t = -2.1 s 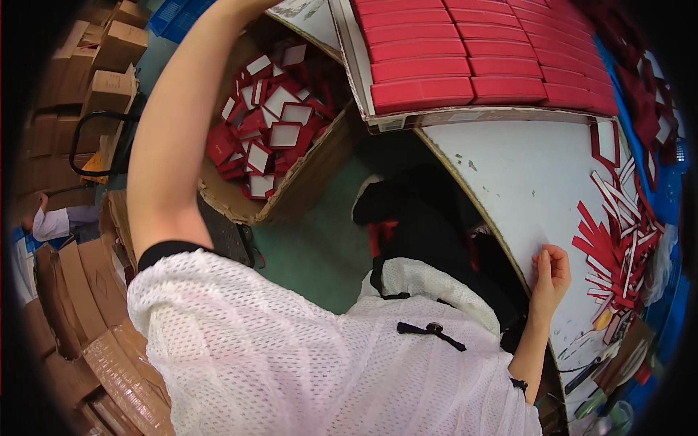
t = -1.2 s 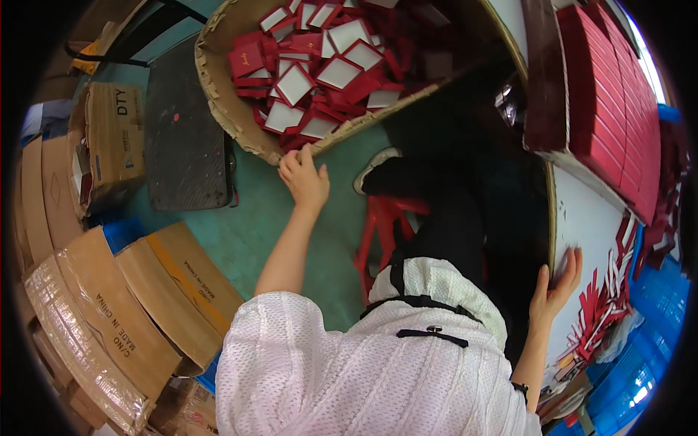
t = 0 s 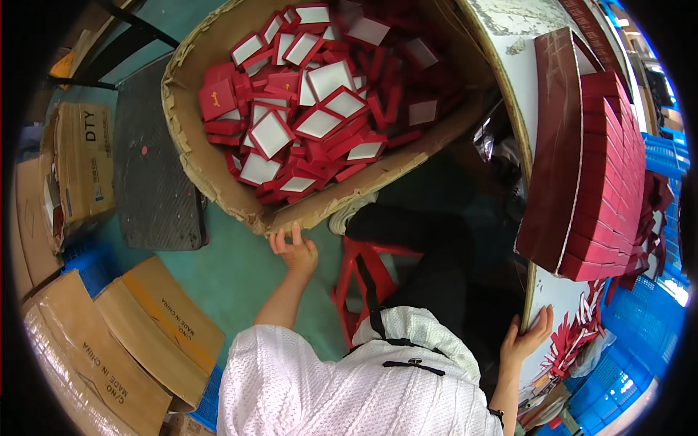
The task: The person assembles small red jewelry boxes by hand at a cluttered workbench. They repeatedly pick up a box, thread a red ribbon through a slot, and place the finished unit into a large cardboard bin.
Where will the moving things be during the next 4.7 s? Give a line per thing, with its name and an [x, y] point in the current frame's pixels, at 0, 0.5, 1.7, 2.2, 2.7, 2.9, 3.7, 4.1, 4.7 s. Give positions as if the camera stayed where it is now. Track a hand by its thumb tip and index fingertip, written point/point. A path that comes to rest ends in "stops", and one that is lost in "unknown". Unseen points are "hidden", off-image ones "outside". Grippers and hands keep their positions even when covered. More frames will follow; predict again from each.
large cardboard bin of red boxes: [322, 114] [321, 115] [309, 77] stops
red plastic stool: [362, 278] [362, 278] [365, 274] [362, 263] [341, 313] [344, 331] [400, 260] stops
short red ribbon strip: hidden hidden hidden [205, 243] [205, 243] [205, 243] [205, 243] [205, 243] [218, 269]
left hand: [303, 237]/[296, 223] [305, 235]/[295, 222] [374, 302]/[370, 292] [373, 329]/[362, 302] [347, 357]/[346, 337] [343, 353]/[345, 329] [304, 320]/[266, 307] [272, 328]/[257, 318] [280, 332]/[268, 322]
right hand: [523, 319]/[547, 307] [522, 319]/[547, 307] [522, 311]/[547, 297] [531, 317]/[550, 300] [532, 298]/[550, 284] [531, 297]/[548, 283] [277, 307]/[262, 298] [235, 255]/[231, 252] [241, 269]/[227, 271]

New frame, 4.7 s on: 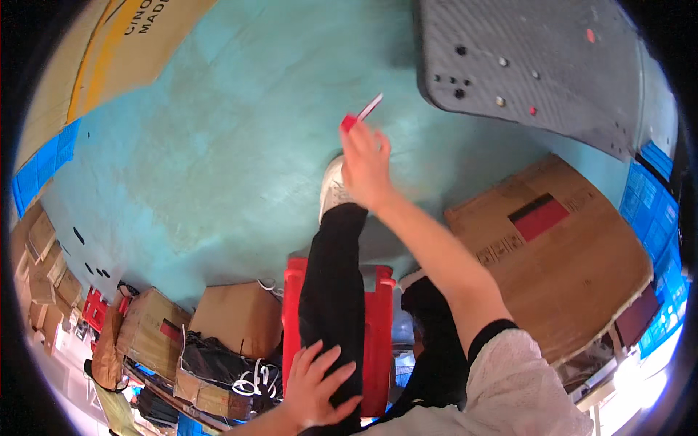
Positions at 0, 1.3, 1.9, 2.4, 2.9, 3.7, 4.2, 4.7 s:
red plastic stool: [371, 332] [388, 336] [376, 346] [358, 366] [361, 365] [371, 372] [301, 349] [361, 419]
short red ribbon strip: [360, 114] outside outside outside [341, 424] [300, 409] [275, 398] hidden
left hand: [355, 398]/[351, 369] [371, 393]/[379, 383] [377, 394]/[383, 384] [359, 395]/[372, 380] [362, 393]/[380, 376] [358, 385]/[387, 381] [380, 382]/[387, 375] outside
right hand: [351, 158]/[345, 127] outside outside/[398, 434] outside [332, 419]/[336, 416] [310, 384]/[309, 375] [266, 391]/[269, 390] [280, 425]/[281, 422]

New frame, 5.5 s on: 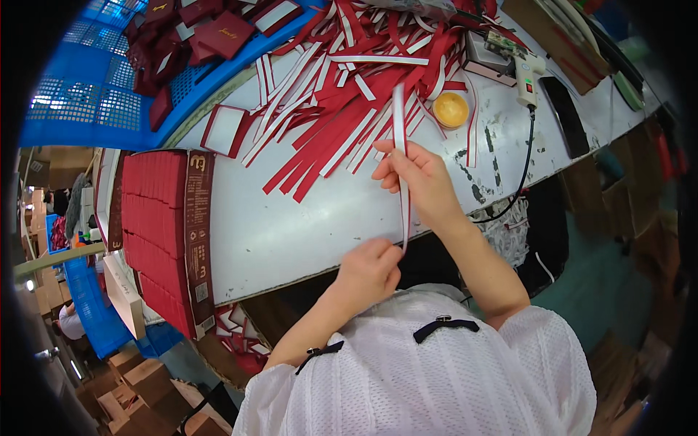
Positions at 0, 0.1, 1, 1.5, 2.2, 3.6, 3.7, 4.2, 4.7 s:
red ribbon strip: [402, 169] [414, 178] [361, 194] [394, 210] [286, 280] [410, 286] [419, 279] [394, 247] [380, 253]
red Jewelry box lid: hidden hidden hidden hidden hidden [253, 160] [277, 187] [341, 268] [308, 239]
white backing strip: hidden hidden [361, 197] [428, 211] [497, 255] hidden hidden hidden hidden
left hand: [389, 262]/[396, 256] [397, 272]/[401, 266] [363, 205]/[371, 212] [382, 218]/[385, 225] [245, 282]/[251, 281] [214, 189]/[226, 166] [238, 214]/[250, 192] [291, 245]/[316, 235] [352, 274]/[328, 253]
right hand: [398, 151]/[377, 147] [407, 155]/[383, 160] [387, 211]/[386, 202] [446, 204]/[443, 204] [505, 253]/[511, 255] [415, 258]/[386, 236] [408, 232]/[387, 212] [383, 253]/[382, 200] [366, 224]/[373, 195]

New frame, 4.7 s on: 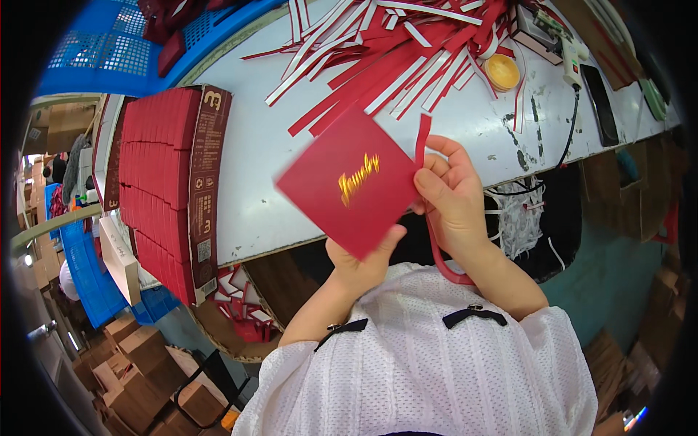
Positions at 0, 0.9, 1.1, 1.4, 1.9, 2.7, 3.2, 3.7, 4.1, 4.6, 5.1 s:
red ribbon strip: [428, 207] [401, 212] [395, 201] [383, 196] [365, 211] [350, 205] [368, 184] [360, 188] [374, 184] [376, 189] [417, 188]
red Jewelry box lid: [351, 182] [356, 178] [349, 173] [342, 170] [295, 171] [338, 186] [342, 161] [349, 170] [358, 166] [352, 167] [379, 180]
left hand: [399, 228]/[377, 200] [350, 195]/[353, 166] [359, 180]/[349, 158] [334, 182]/[330, 160] [285, 200]/[276, 172] [262, 196]/[280, 177] [290, 172]/[315, 155] [303, 180]/[328, 157] [293, 170]/[321, 154] [286, 181]/[314, 159] [340, 162]/[380, 144]
right hand: [421, 171]/[424, 142] [418, 213]/[414, 172] [418, 208]/[418, 169] [414, 195]/[422, 160] [433, 227]/[418, 215] [414, 178]/[401, 164] [437, 175]/[425, 155] [422, 178]/[414, 162] [446, 159]/[439, 141] [458, 158]/[454, 120] [434, 180]/[448, 138]

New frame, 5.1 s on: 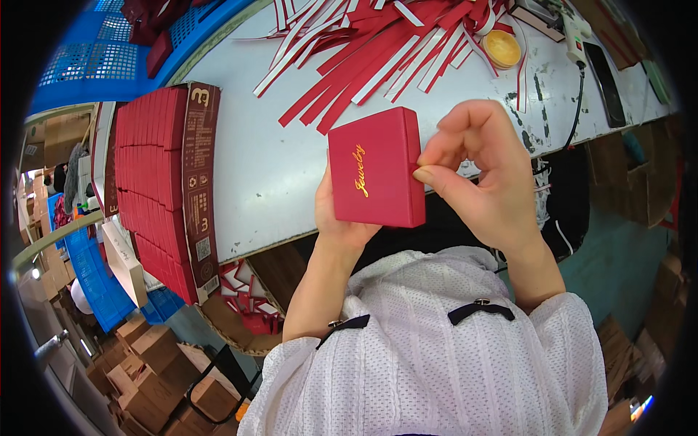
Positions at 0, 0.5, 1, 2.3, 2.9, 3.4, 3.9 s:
red ribbon strip: [416, 174] [384, 169] [385, 219] hidden hidden hidden hidden
red Jewelry box lid: [374, 168] [386, 170] [377, 219] hidden hidden hidden hidden
red ribbon strip: hidden hidden hidden [355, 108] [402, 77] [389, 175] [282, 245]
white backing strip: hidden hidden hidden [355, 108] [402, 77] [477, 159] hidden
left hand: [332, 150]/[374, 129] [310, 186]/[331, 131] [366, 218]/[360, 208] [154, 194]/[151, 188] [367, 178]/[367, 175] [334, 204]/[336, 190] [171, 280]/[168, 269]
right hand: [434, 166]/[447, 118] [391, 180]/[397, 189] [418, 32]/outside [351, 197]/[345, 188] [393, 166]/[389, 156] [524, 152]/[514, 144] [557, 212]/[563, 200]

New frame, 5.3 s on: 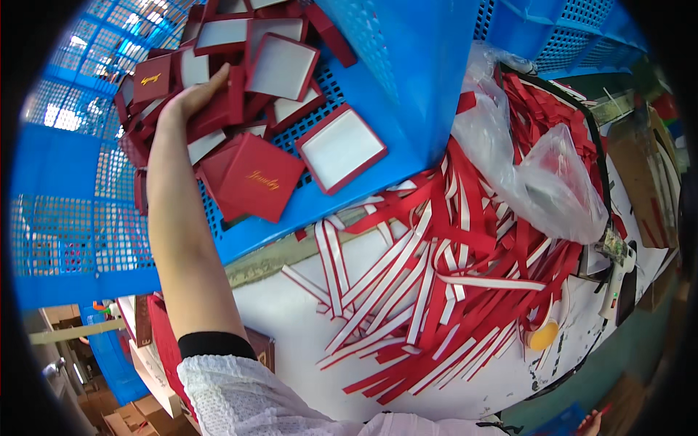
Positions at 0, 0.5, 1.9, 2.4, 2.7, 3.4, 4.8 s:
red ribbon strip: [594, 417] [580, 406] outside outside outside stops
red box lid with white interior: [340, 148] [322, 145] [331, 368] stops
left hand: [231, 64]/[237, 86] [260, 170]/[235, 166] outside outside outside outside outside
right hand: [600, 412]/[592, 412] [587, 402]/[581, 398] outside outside outside outside outside

